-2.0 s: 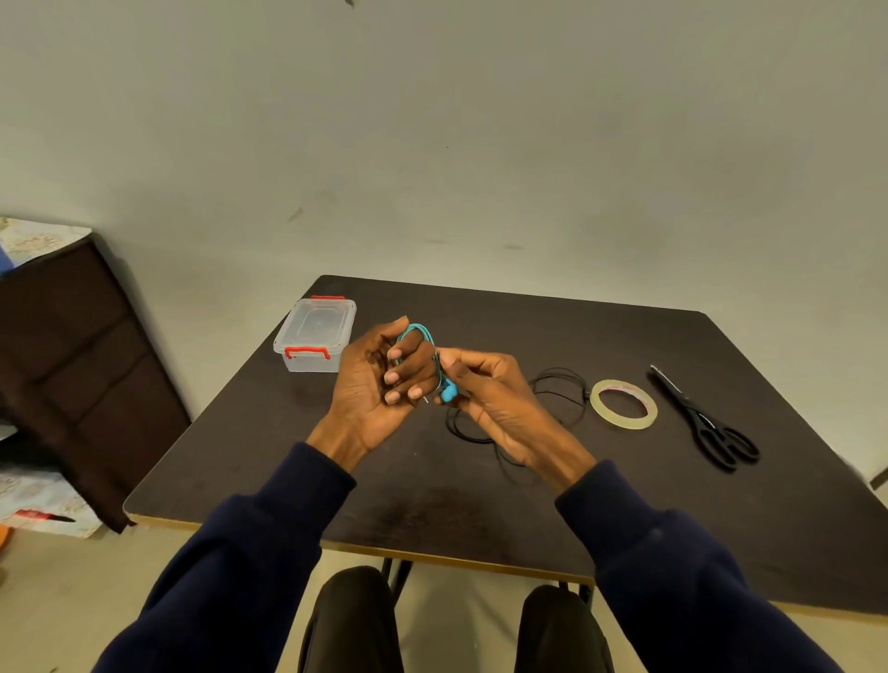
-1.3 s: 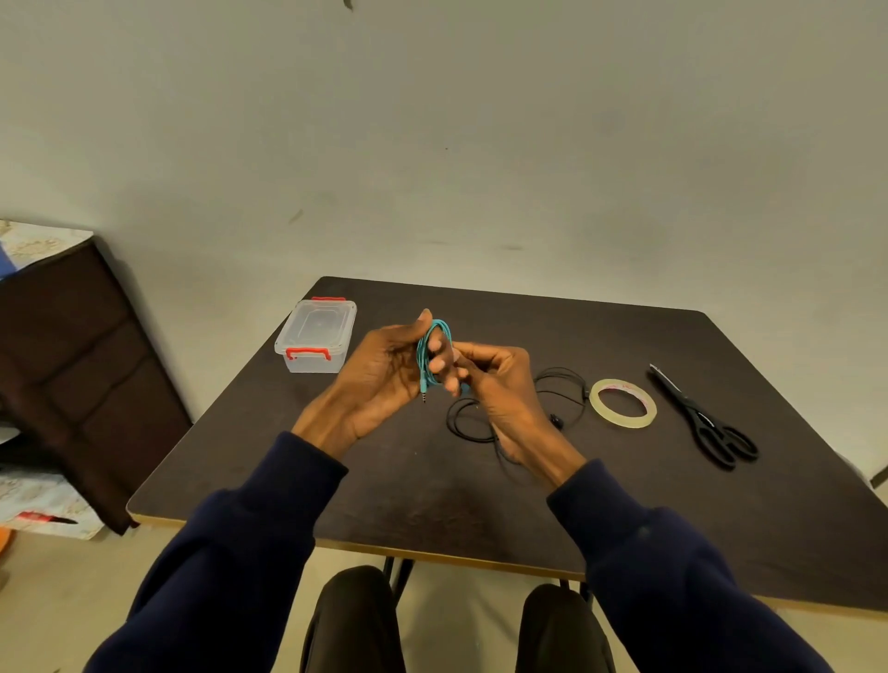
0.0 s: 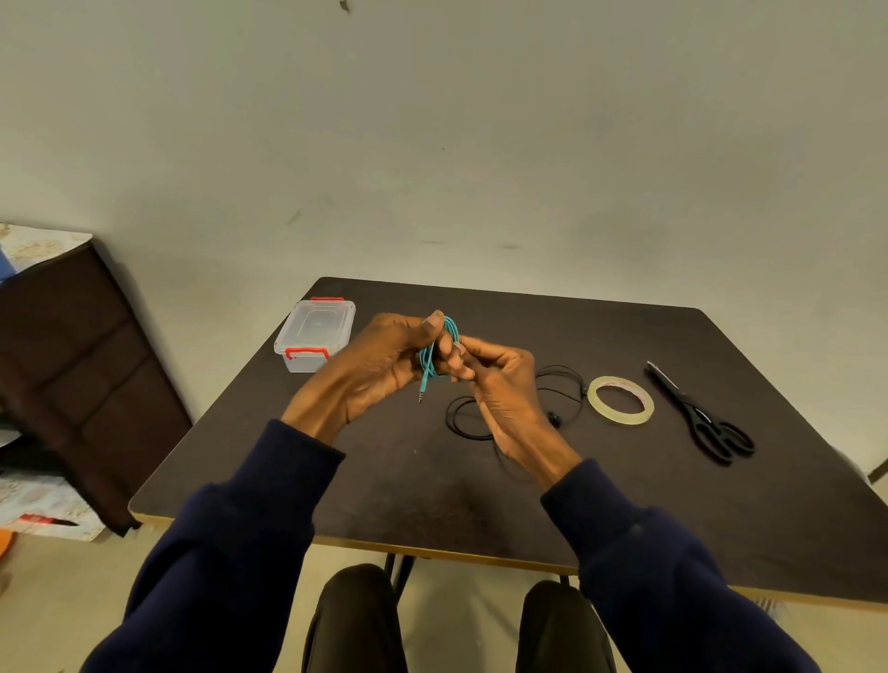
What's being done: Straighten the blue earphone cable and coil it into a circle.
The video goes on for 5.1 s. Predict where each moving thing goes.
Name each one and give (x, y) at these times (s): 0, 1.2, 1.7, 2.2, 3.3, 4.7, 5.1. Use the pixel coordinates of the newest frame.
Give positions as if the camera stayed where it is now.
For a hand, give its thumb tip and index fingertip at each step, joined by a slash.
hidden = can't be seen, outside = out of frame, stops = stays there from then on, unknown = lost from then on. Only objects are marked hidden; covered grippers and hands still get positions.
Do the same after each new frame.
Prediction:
blue earphones: (440, 350) (445, 346) (441, 354) (431, 364) (430, 391) stops
left hand: (443, 317)/(452, 351) (439, 364)/(446, 334) (435, 371)/(436, 347) (425, 379)/(429, 364) (420, 367)/(433, 381) stops
right hand: (452, 351)/(449, 340) (465, 341)/(459, 333) (458, 349)/(451, 345) (447, 360)/(443, 353) (447, 378)/(436, 374) (461, 385)/(456, 381) (456, 401)/(459, 391)

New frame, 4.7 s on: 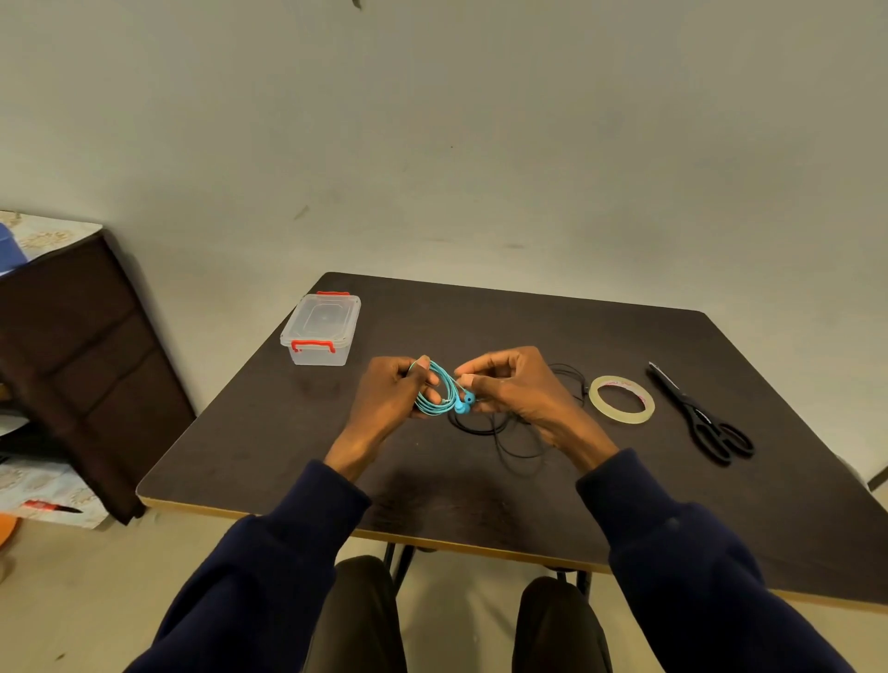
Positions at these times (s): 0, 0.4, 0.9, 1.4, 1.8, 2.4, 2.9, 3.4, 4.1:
blue earphones: (440, 389) (438, 385) (442, 377) (442, 376) (445, 379) (450, 390) (453, 397) (441, 396) (432, 414)
left hand: (425, 356)/(437, 380) (426, 354)/(435, 379) (435, 353)/(439, 373) (444, 358)/(445, 364) (447, 361)/(444, 360) (451, 370)/(454, 375) (454, 376)/(461, 385) (435, 373)/(443, 386) (423, 390)/(429, 405)
right hand: (464, 378)/(459, 374) (459, 394)/(461, 385) (442, 387)/(451, 368) (452, 388)/(457, 373) (461, 385)/(460, 377) (454, 398)/(450, 374) (458, 402)/(445, 399) (466, 398)/(450, 386) (452, 412)/(443, 397)

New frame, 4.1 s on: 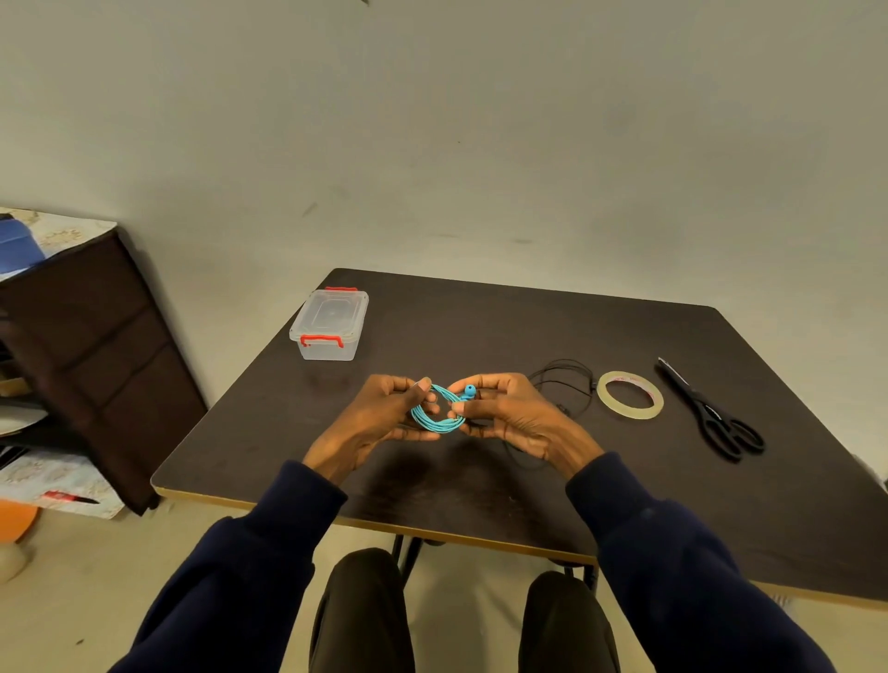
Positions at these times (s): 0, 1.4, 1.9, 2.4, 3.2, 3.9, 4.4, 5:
blue earphones: (438, 408) (445, 405) (444, 399) (446, 392) (444, 409) (436, 422) (422, 438) (417, 438)
left hand: (429, 385)/(436, 399) (452, 404)/(445, 400) (444, 411)/(442, 401) (442, 399)/(437, 388) (430, 383)/(439, 401) (424, 404)/(430, 415) (420, 446)/(422, 428) (414, 450)/(407, 419)
right hand: (459, 407)/(450, 391) (457, 404)/(452, 387) (466, 405)/(456, 387) (468, 402)/(458, 384) (454, 404)/(446, 405) (451, 420)/(446, 413) (442, 436)/(440, 435) (435, 440)/(435, 428)

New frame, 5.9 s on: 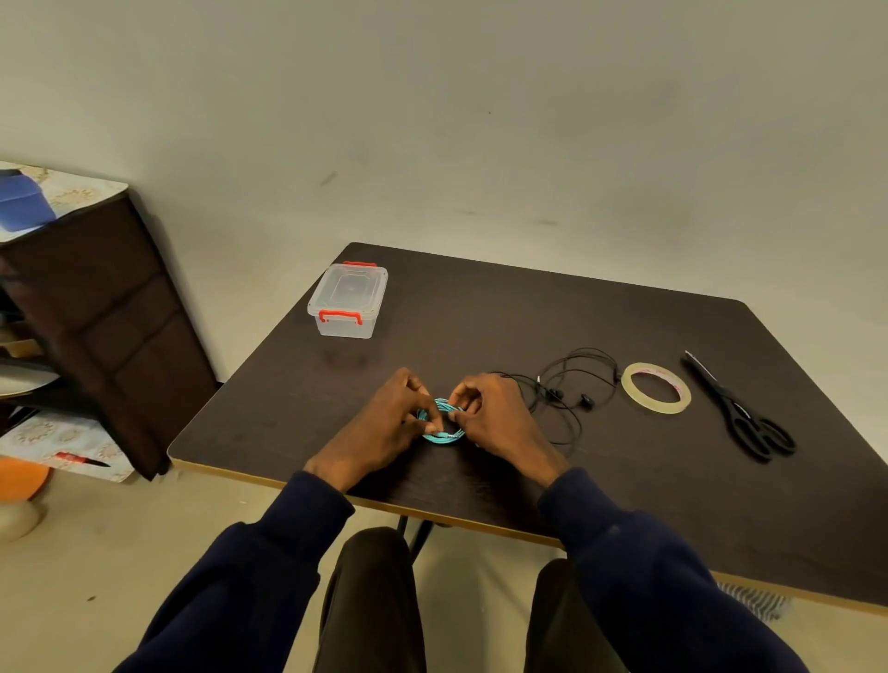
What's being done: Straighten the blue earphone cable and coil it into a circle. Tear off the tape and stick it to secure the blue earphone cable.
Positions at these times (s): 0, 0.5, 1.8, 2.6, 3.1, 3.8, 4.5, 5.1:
blue earphones: (441, 420) (438, 422) (466, 424) stops
roll of clear tape: (656, 389) (656, 389) (656, 389) (638, 349) (597, 349) (574, 343) (556, 352) (543, 357)
left hand: (434, 427)/(440, 424) (440, 440)/(444, 427) (516, 370)/(520, 363) (596, 353)/(595, 363) (577, 352)/(575, 346) (573, 341)/(570, 335) (523, 349)/(540, 342) (548, 334)/(546, 344)
right hand: (451, 412)/(450, 405) (454, 412)/(450, 410) (625, 389)/(612, 380) (647, 369)/(636, 359) (625, 365)/(635, 340) (594, 350)/(593, 334) (578, 353)/(578, 326) (563, 346)/(563, 323)

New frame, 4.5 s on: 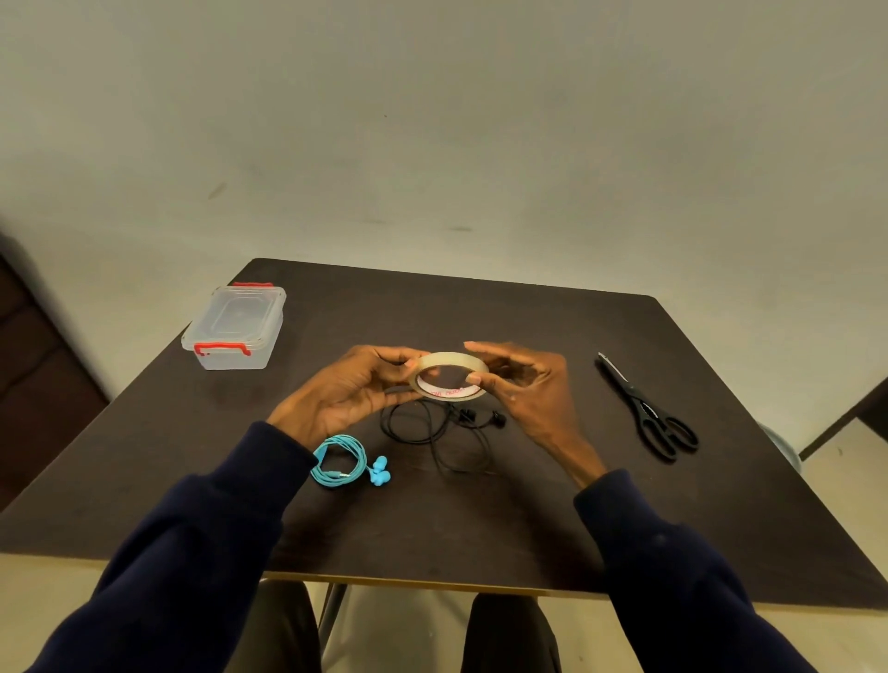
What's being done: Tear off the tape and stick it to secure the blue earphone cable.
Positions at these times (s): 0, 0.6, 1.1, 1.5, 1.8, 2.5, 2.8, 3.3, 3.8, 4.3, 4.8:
roll of clear tape: (450, 376) (434, 384) (448, 375) (443, 382) (435, 390) (448, 370) (442, 374) (434, 378) (422, 387) (425, 389) (433, 380)
left hand: (415, 374)/(435, 364) (435, 359)/(440, 367) (423, 363)/(442, 369) (428, 364)/(441, 366) (429, 363)/(438, 372) (413, 367)/(440, 358) (410, 366)/(436, 357) (420, 356)/(441, 367) (423, 351)/(425, 374) (411, 362)/(440, 373) (413, 353)/(433, 376)
right hand: (473, 375)/(473, 344) (457, 368)/(456, 343) (471, 364)/(477, 346) (465, 374)/(469, 355) (460, 370)/(455, 352) (475, 369)/(472, 357) (466, 381)/(462, 371) (456, 383)/(451, 374) (446, 386)/(447, 364) (462, 371)/(455, 357) (469, 370)/(463, 356)

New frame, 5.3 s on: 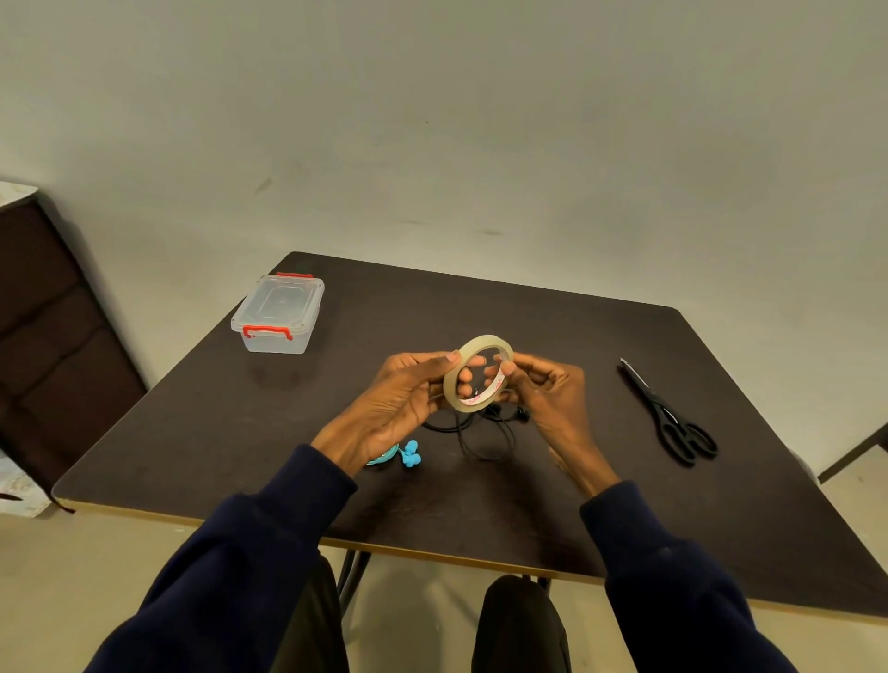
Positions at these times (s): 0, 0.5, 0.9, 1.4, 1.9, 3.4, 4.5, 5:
roll of clear tape: (479, 373) (477, 375) (478, 375) (469, 388) (472, 390) (476, 396) stops
left hand: (455, 361)/(471, 365) (452, 370)/(464, 370) (464, 365)/(479, 368) (452, 365)/(465, 380) (466, 374)/(468, 379) (458, 387)/(463, 390) stops
right hand: (503, 364)/(500, 352) (504, 364)/(500, 350) (504, 365)/(501, 350) (491, 379)/(490, 346) (488, 379)/(486, 364) (493, 375)/(486, 358) (491, 377)/(482, 361) (496, 381)/(489, 363)

